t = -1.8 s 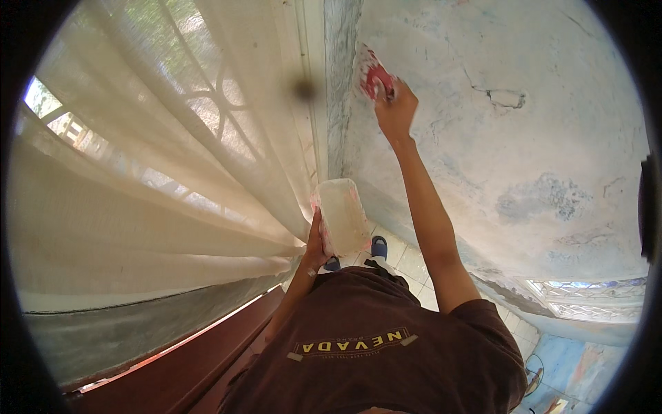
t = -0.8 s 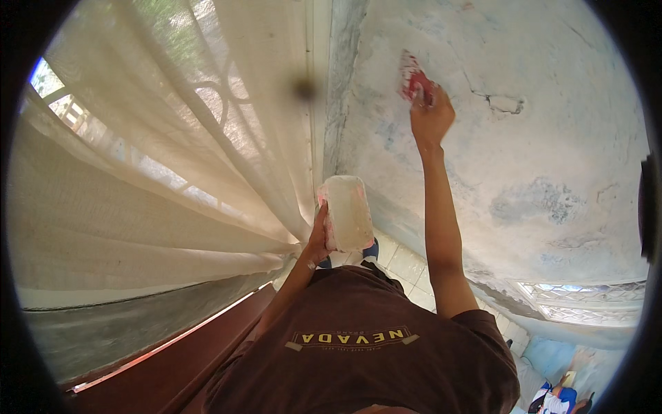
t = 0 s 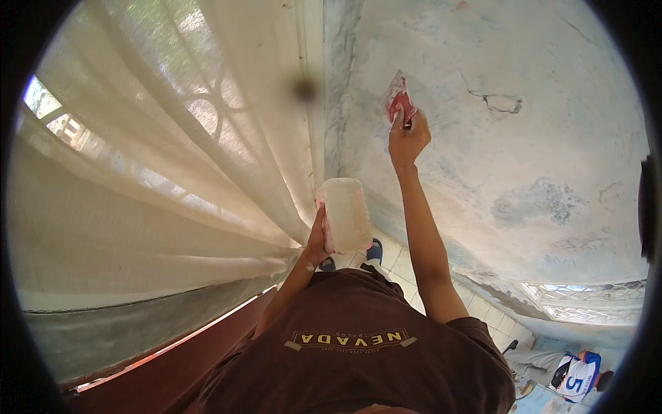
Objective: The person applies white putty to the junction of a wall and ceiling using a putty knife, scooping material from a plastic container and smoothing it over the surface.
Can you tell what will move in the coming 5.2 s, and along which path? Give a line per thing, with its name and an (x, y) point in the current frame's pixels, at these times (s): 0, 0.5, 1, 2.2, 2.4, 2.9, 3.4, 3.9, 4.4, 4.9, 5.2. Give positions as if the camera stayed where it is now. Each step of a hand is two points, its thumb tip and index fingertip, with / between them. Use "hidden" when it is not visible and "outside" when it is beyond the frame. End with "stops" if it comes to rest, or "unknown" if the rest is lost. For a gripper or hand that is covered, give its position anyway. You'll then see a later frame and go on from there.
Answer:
red putty knife: (400, 101) (363, 206) (363, 212) (347, 219) (351, 216) (359, 219) (383, 189) (353, 189) (370, 76) (361, 66) (365, 66)
plastic putty container: (344, 215) (339, 211) (356, 210) (346, 210) (343, 215) (355, 220) (341, 218) (331, 201) (332, 203) stops
left hand: (321, 205)/(345, 202) (314, 200)/(342, 196) (330, 200)/(359, 198) (318, 208)/(348, 203) (321, 211)/(350, 208) (333, 209)/(360, 210) (314, 208)/(337, 206) (307, 194)/(332, 188) unknown
right hand: (400, 106)/(403, 108) (371, 200)/(370, 196) (368, 215)/(371, 209) (353, 218)/(356, 215) (353, 220)/(356, 219) (362, 222)/(365, 219) (390, 194)/(387, 191) (361, 193)/(359, 188) (369, 84)/(370, 76) (363, 77)/(363, 76) (363, 77)/(364, 73)

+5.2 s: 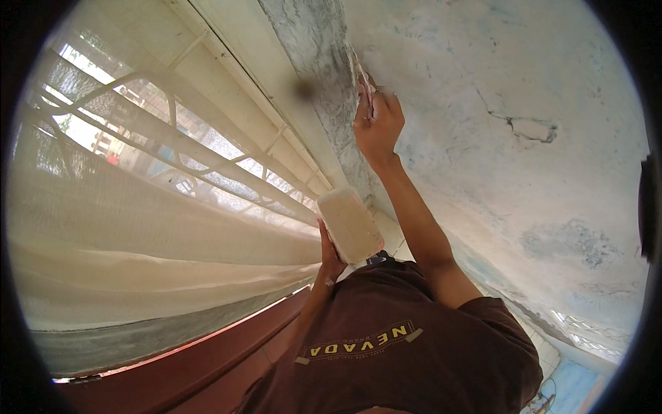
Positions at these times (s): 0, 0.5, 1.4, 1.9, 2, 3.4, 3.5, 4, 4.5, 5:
red putty knife: (364, 82) (364, 81) (361, 80) (363, 82) (361, 80) (366, 80) (368, 82) (351, 74) (353, 90) (378, 104)
right hand: (363, 95)/(364, 90) (364, 93)/(366, 93) (357, 92)/(358, 89) (357, 92)/(361, 91) (357, 92)/(359, 92) (367, 84)/(367, 80) (367, 87)/(366, 82) (350, 92)/(354, 82) (356, 109)/(353, 98) (378, 109)/(383, 113)

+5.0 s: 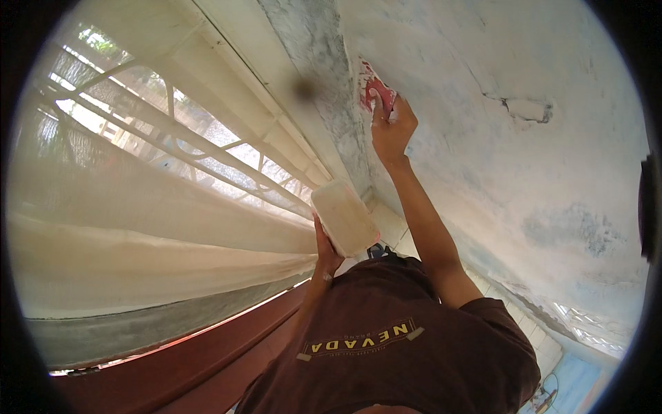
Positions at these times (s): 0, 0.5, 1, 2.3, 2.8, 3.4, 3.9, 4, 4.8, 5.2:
red putty knife: (375, 90) (363, 73) (351, 110) (360, 88) (354, 81) (349, 97) (358, 159) (363, 186) (371, 166) (402, 137)
plastic putty container: (344, 217) (346, 214) (347, 216) (347, 224) (346, 222) (344, 218) (347, 215) (345, 217) (364, 234) (354, 225)
left hand: (314, 214)/(338, 203) (315, 213)/(343, 201) (316, 214)/(343, 203) (318, 223)/(344, 212) (317, 221)/(343, 211) (315, 217)/(342, 206) (316, 210)/(342, 199) (315, 212)/(342, 200) (331, 221)/(353, 208) (322, 213)/(350, 202)
right hand: (376, 96)/(382, 99) (362, 80)/(368, 84) (353, 115)/(353, 107) (360, 99)/(362, 87) (356, 96)/(353, 86) (347, 100)/(342, 90) (356, 163)/(358, 152) (366, 181)/(371, 175) (374, 156)/(375, 156) (406, 141)/(412, 137)

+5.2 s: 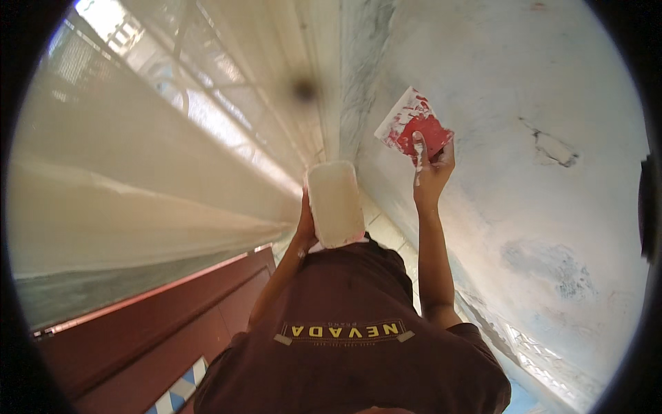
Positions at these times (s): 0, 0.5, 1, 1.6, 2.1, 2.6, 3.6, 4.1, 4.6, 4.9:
red putty knife: (415, 127) (404, 42) (416, 60) (419, 73) (419, 57) (417, 38) (396, 48) (411, 36) (451, 83) (375, 23)
left hand: (305, 185)/(336, 179) (314, 170)/(353, 174) (309, 176)/(351, 182) (303, 181)/(339, 183) (306, 180)/(342, 183) (309, 173)/(349, 177) (314, 172)/(351, 178) stops
right hand: (419, 133)/(425, 130) (407, 52)/(412, 58) (417, 66)/(426, 69) (419, 80)/(424, 79) (424, 64)/(427, 65) (422, 50)/(426, 49) (384, 60)/(387, 55) (415, 46)/(417, 45) (447, 89)/(453, 90) (370, 34)/(372, 30)

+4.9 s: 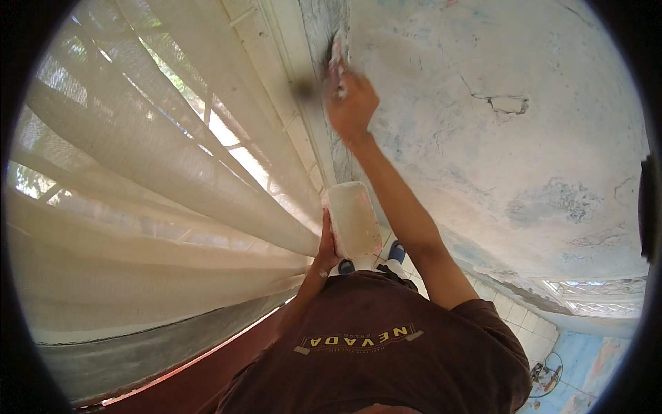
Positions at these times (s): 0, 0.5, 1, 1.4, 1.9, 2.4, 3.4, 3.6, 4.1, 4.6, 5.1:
red putty knife: (337, 64) (314, 99) (324, 131) (325, 124) (326, 156) (330, 158) (352, 136) (338, 131) (333, 143) (368, 107) (366, 104)
plastic putty container: (352, 219) (355, 224) (348, 231) (349, 234) (339, 240) (341, 244) (343, 242) (344, 241) (342, 237) (344, 232) (345, 229)
left hand: (325, 208)/(358, 203) (326, 210)/(353, 205) (323, 217)/(346, 212) (322, 224)/(342, 216) (312, 230)/(335, 223) (313, 236)/(336, 229) (316, 234)/(339, 226) (317, 233)/(341, 226) (316, 226)/(338, 219) (317, 223)/(342, 217) (319, 220)/(345, 214)
right hand: (336, 75)/(337, 71) (319, 105)/(321, 101) (325, 134)/(327, 135) (321, 136)/(324, 131) (328, 164)/(332, 161) (330, 168)/(334, 167) (346, 144)/(348, 141) (338, 142)/(339, 139) (341, 145)/(337, 143) (372, 115)/(374, 116) (371, 112)/(373, 110)

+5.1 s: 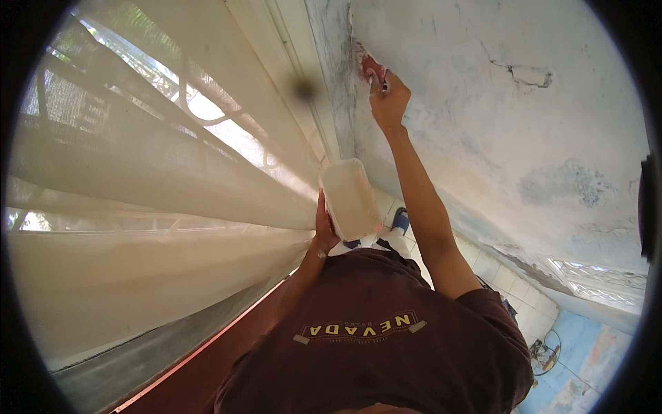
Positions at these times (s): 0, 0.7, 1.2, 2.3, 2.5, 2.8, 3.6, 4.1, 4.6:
red putty knife: (370, 66) (367, 104) (393, 122) (385, 119) (364, 115) (356, 109) (355, 133) (357, 133) (346, 136)
plastic putty container: (350, 200) (345, 206) (344, 207) (347, 205) (346, 210) (344, 214) stops
left hand: (322, 191)/(350, 183) (316, 198)/(342, 190) (314, 198)/(339, 191) (318, 196)/(344, 190) (317, 199)/(340, 193) (316, 204)/(335, 197) (313, 207)/(334, 200) unknown
right hand: (376, 75)/(378, 74) (372, 110)/(373, 107) (395, 129)/(395, 126) (389, 121)/(389, 117) (365, 120)/(366, 113) (354, 119)/(355, 118) (348, 138)/(350, 140) (354, 135)/(356, 136) (346, 140)/(348, 138)

